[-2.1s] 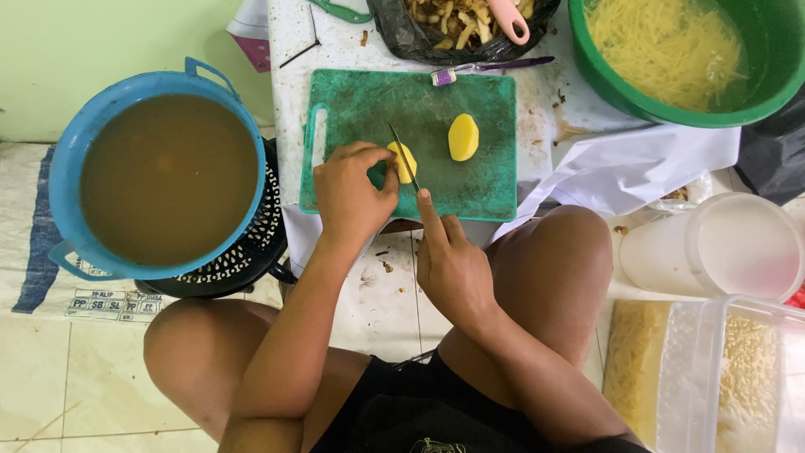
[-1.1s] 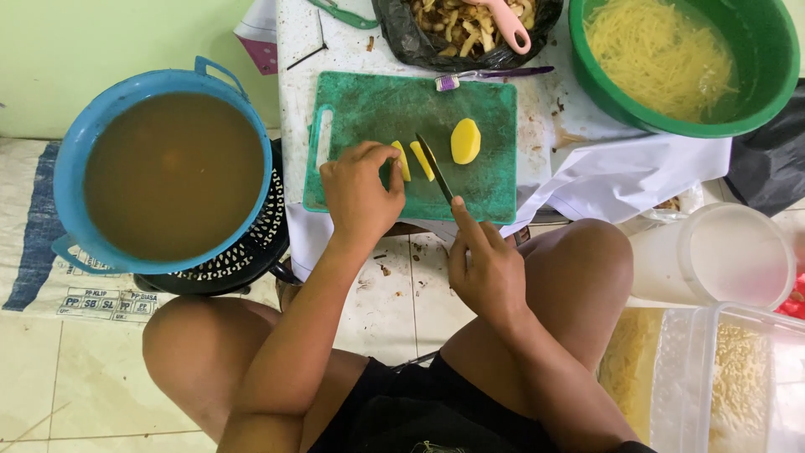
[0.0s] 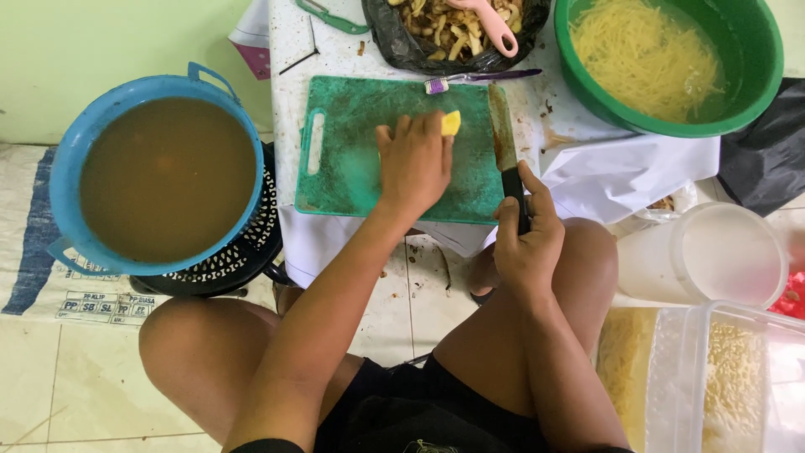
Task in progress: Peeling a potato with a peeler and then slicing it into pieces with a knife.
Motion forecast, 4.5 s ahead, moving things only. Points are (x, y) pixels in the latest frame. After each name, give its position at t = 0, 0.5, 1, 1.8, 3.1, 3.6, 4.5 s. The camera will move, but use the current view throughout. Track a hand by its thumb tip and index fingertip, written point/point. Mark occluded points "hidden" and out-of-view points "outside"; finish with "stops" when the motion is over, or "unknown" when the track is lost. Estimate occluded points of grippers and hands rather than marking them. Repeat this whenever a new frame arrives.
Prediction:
black-handled knife: (508, 164) (410, 205) (438, 179) (398, 174) (386, 172) (386, 188) (452, 149)
peeled potato piece: hidden (387, 161) (426, 132) (417, 116) stops
peeled potato piece: (448, 125) (329, 158) (380, 159) (378, 159) (377, 157) stops
potato wedge: hidden (413, 163) (436, 150) (423, 146) stops
left hand: (448, 137)/(440, 120) (326, 152)/(333, 152) (385, 148)/(387, 131) (370, 165)/(373, 145) stops
right hand: (518, 202)/(527, 165) (440, 241)/(423, 210) (456, 217)/(448, 180) (413, 234)/(407, 187) (398, 232)/(390, 180) (406, 247)/(395, 199) (510, 161)/(481, 142)

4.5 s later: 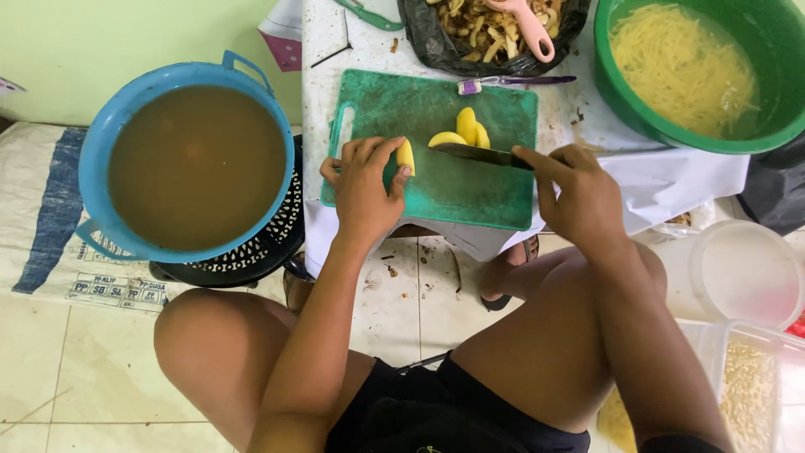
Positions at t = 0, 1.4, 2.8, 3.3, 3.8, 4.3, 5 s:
black-handled knife: (488, 156) (493, 149) (493, 149) (499, 155) (475, 176) (417, 175) (419, 187)
left hand: (408, 166)/(404, 143) (404, 174)/(399, 144) (406, 162)/(398, 145) (407, 158)/(407, 144) (406, 152)/(407, 154) (401, 154)/(400, 170) (405, 157)/(404, 167)
right hand: (545, 172)/(518, 151) (550, 95)/(544, 78) (536, 130)/(510, 117) (529, 152)/(522, 135) (485, 206)/(501, 192) (434, 238)/(427, 189) (431, 246)/(424, 190)

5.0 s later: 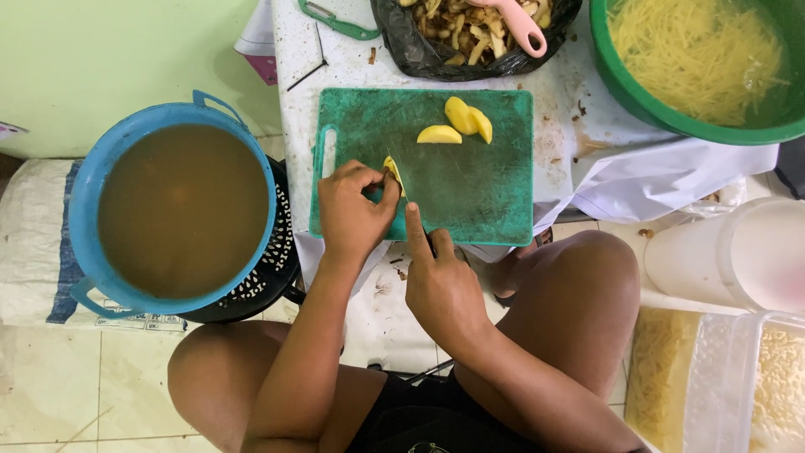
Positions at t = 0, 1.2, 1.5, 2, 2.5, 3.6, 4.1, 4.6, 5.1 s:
black-handled knife: (409, 201) (409, 212) (412, 215) (442, 214) (465, 228) (407, 214) (404, 208) (401, 201) (408, 217)
thin potato slice: hidden hidden hidden (421, 166) (436, 164) (437, 171) stops
right hand: (427, 263)/(411, 207) (430, 276)/(418, 221) (436, 282)/(423, 232) (463, 267)/(450, 223) (491, 256)/(477, 216) (424, 271)/(410, 221) (422, 270)/(408, 218) (418, 258)/(407, 207) (428, 280)/(413, 227)

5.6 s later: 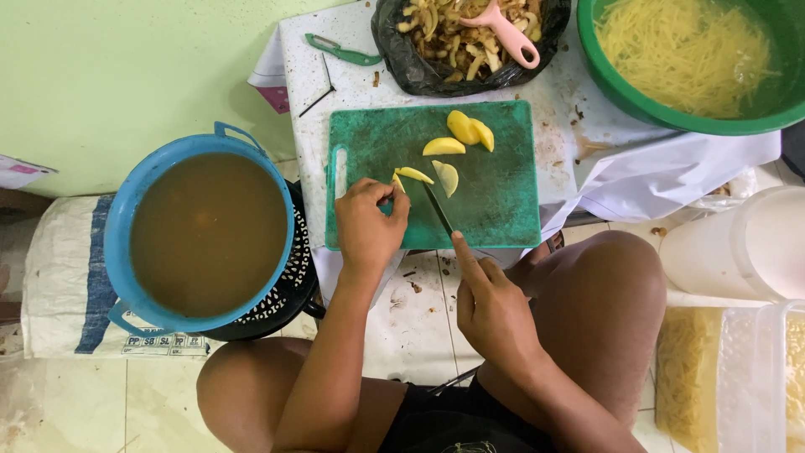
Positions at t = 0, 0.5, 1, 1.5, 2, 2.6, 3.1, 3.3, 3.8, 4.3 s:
black-handled knife: (449, 229) (428, 211) (420, 220) (419, 220) (419, 223) (416, 220) (414, 218) (417, 222) (446, 224) (433, 211)
thin potato slice: (414, 174) (420, 172) (431, 168) stops
left hand: (394, 187)/(397, 195) (392, 187)/(397, 196) (395, 189)/(398, 193) (395, 191)/(398, 195) (394, 192)/(396, 196) (395, 192)/(396, 192) (394, 190)/(397, 189) (393, 185)/(395, 185) stops
right hand: (470, 279)/(454, 233) (446, 257)/(432, 211) (443, 274)/(426, 227) (441, 276)/(424, 228) (438, 278)/(422, 229) (439, 280)/(419, 227) (434, 272)/(417, 220) (439, 278)/(422, 225) (467, 273)/(451, 230) (456, 251)/(439, 209)

